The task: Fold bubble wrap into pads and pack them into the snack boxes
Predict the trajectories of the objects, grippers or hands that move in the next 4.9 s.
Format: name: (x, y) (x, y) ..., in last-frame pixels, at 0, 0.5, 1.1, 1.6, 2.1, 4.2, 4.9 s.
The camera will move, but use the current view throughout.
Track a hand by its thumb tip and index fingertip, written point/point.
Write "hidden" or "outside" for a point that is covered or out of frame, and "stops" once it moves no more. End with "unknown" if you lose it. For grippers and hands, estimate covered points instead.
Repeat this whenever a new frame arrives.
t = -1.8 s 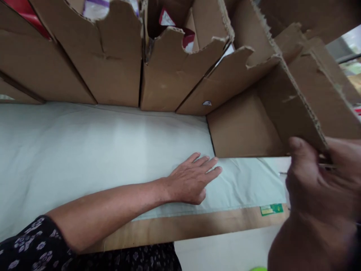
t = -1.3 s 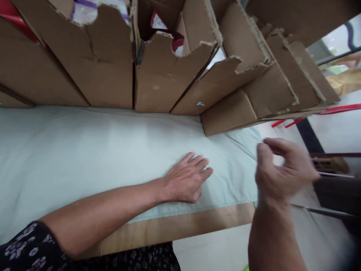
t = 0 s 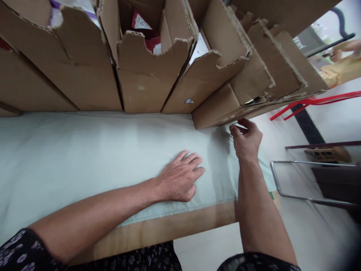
cardboard box with shiny red snack packets: (251, 85) (252, 83) (251, 82) (211, 142) stops
cardboard box with white carton: (210, 64) (210, 64) (210, 64) (210, 64) (201, 85) (115, 115) (115, 115)
bubble wrap sheet: hidden hidden hidden hidden hidden outside (119, 200)
left hand: (194, 184)/(201, 172) (194, 185)/(202, 171) (194, 185)/(201, 171) (194, 185)/(202, 170) (195, 184)/(200, 175) (23, 253)/(30, 226) (64, 215)/(69, 199)
right hand: (229, 125)/(235, 119) (228, 128)/(231, 121) (211, 126)/(215, 129) (222, 96)/(234, 73) (214, 107)/(209, 110) (142, 202)/(143, 177) (168, 207)/(177, 184)

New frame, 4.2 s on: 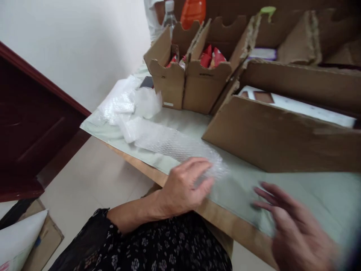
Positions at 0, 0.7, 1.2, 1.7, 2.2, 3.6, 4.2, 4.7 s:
bubble wrap sheet: (172, 145) (234, 191) (220, 184) (218, 185) (217, 187) (293, 231) (225, 196) (220, 191)
left hand: (213, 177)/(217, 167) (191, 176)/(194, 169) (184, 171)/(186, 168) (185, 173)/(187, 171) (196, 186)/(199, 178) (204, 176)/(203, 177) (210, 195)/(221, 185) (176, 166)/(182, 150)
right hand: (273, 205)/(269, 186) (305, 232)/(313, 222) (327, 248)/(346, 244) (268, 222)/(259, 218) (272, 221)/(266, 217) outside (245, 224)/(237, 201) (303, 250)/(312, 231)

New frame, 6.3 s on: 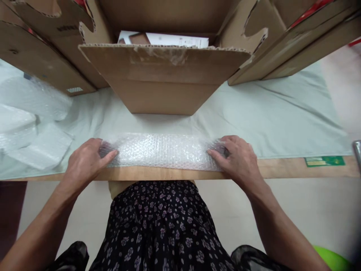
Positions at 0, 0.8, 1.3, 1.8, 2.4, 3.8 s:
bubble wrap sheet: (164, 151) (137, 144) (111, 133) (115, 133) (117, 134) (127, 139)
left hand: (115, 149)/(107, 151) (117, 131)/(119, 118) (99, 171)/(105, 138) (118, 158)/(122, 153) (129, 168)/(128, 161) (117, 151)/(117, 145)
right hand: (209, 146)/(214, 146) (165, 171)/(161, 149) (132, 147)/(126, 136) (140, 160)/(127, 153) (140, 154)/(135, 155) (139, 156)/(133, 152)

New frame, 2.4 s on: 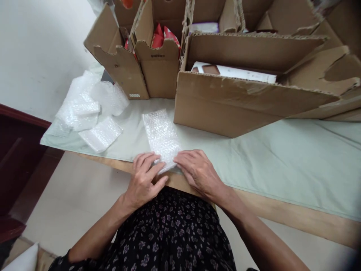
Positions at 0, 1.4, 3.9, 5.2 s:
bubble wrap sheet: (161, 139) (170, 146) (343, 65) (291, 87)
left hand: (164, 173)/(165, 166) (158, 154)/(158, 149) (181, 160)/(187, 153) (181, 160)/(188, 155)
right hand: (178, 163)/(172, 162) (177, 165)/(171, 159) outside (284, 83)/(297, 83)

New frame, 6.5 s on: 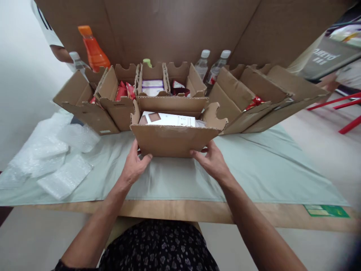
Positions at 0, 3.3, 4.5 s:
cardboard box with white carton: (174, 128) (233, 127) (225, 104)
left hand: (149, 152)/(144, 136) (228, 203)/(231, 179) (223, 158)/(226, 144)
right hand: (191, 148)/(195, 139) (253, 135)/(236, 127) (234, 144)/(229, 140)

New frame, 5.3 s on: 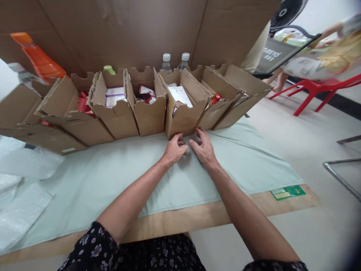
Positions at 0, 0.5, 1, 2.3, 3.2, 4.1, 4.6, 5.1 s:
cardboard box with white carton: (183, 104) (181, 101) (174, 97) stops
cardboard box with dark red pouch: (147, 102) (147, 102) (147, 102) (147, 102) (147, 104) (150, 124) (175, 157) (201, 166)
left hand: (187, 146)/(184, 133) (188, 142)/(184, 131) (181, 155)/(182, 147) (161, 168)/(164, 163) (158, 164)/(159, 160) (153, 165)/(155, 164) (114, 158)/(118, 153) (149, 189)/(145, 164)
right hand: (190, 140)/(193, 128) (188, 142)/(190, 131) (187, 142)/(189, 131) (155, 125)/(155, 105) (158, 112)/(160, 112) (160, 148)/(162, 147) (212, 187)/(214, 185) unknown

